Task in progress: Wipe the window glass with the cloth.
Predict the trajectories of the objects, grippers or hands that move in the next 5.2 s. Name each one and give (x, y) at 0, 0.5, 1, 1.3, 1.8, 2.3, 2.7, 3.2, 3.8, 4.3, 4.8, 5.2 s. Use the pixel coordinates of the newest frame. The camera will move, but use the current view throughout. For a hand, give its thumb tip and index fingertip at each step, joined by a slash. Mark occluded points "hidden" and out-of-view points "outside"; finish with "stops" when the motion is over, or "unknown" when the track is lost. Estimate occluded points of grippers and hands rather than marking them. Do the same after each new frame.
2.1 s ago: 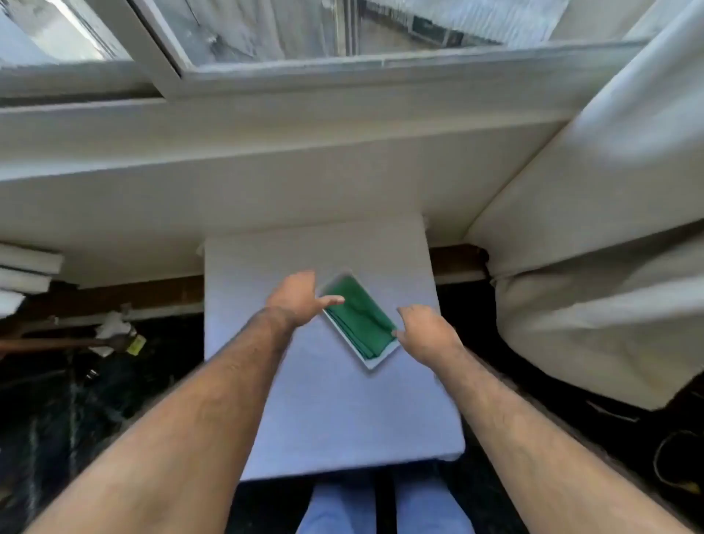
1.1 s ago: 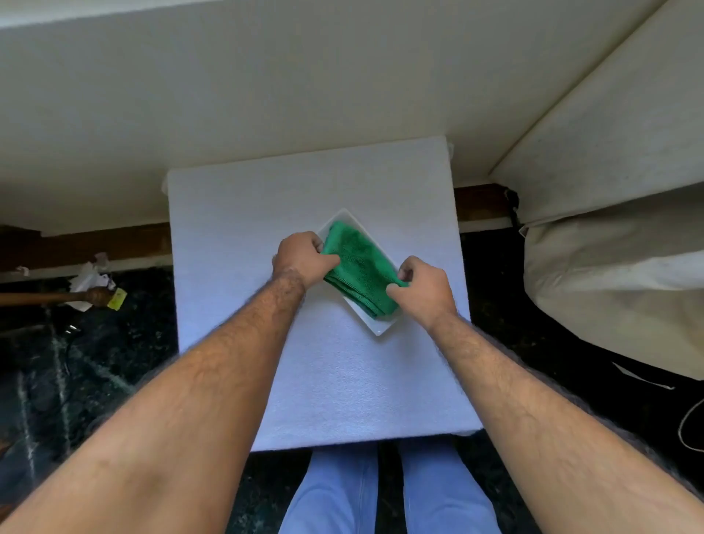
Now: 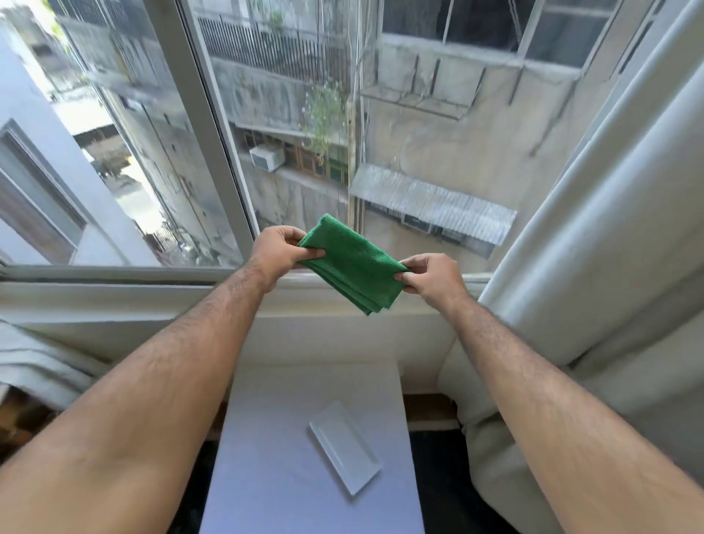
folded green cloth: (353, 264) (353, 103) outside outside outside outside outside outside outside outside outside outside
left hand: (321, 260)/(312, 249) (300, 62)/(292, 58) outside outside outside outside (419, 23)/outside outside outside outside outside outside
right hand: (399, 281)/(397, 270) (420, 136)/(420, 122) outside outside outside outside outside outside outside outside outside outside

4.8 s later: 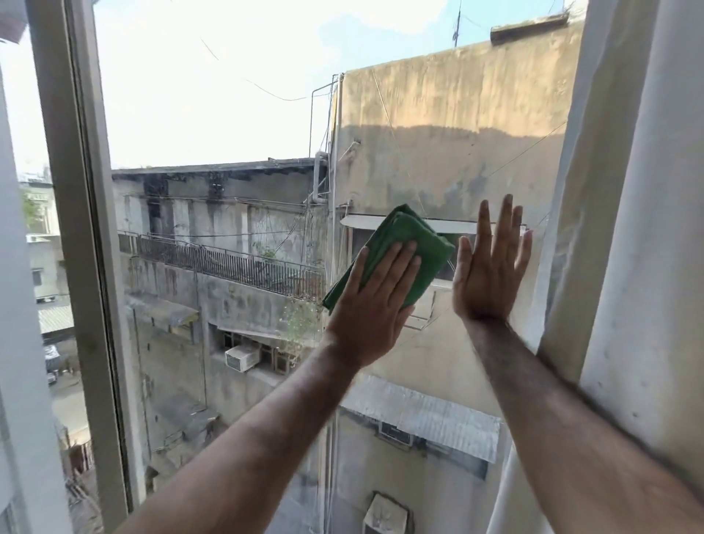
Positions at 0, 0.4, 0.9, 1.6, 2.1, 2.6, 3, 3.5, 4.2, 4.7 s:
folded green cloth: (393, 261) (353, 224) (250, 310) (215, 331) (327, 257) (185, 204) (274, 339) (276, 174) (292, 299) (291, 306)
left hand: (411, 301)/(408, 253) (393, 243)/(361, 209) (272, 343)/(256, 303) (241, 363)/(223, 323) (354, 294)/(340, 249) (228, 207)/(185, 187) (292, 376)/(284, 333) (310, 196)/(280, 159) (284, 267)/(291, 240) (282, 256)/(280, 233)
right hand: (472, 237)/(494, 200) (472, 238)/(496, 200) (469, 239)/(495, 199) (398, 254)/(426, 216) stops

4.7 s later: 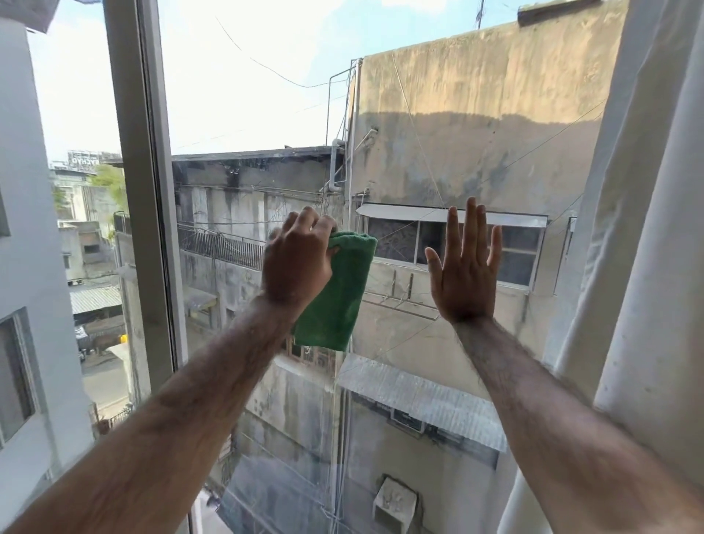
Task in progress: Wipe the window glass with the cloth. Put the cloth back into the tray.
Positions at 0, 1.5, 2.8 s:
folded green cloth: (334, 290) outside outside
left hand: (327, 243)/(326, 222) outside outside
right hand: (433, 244)/(462, 208) outside outside

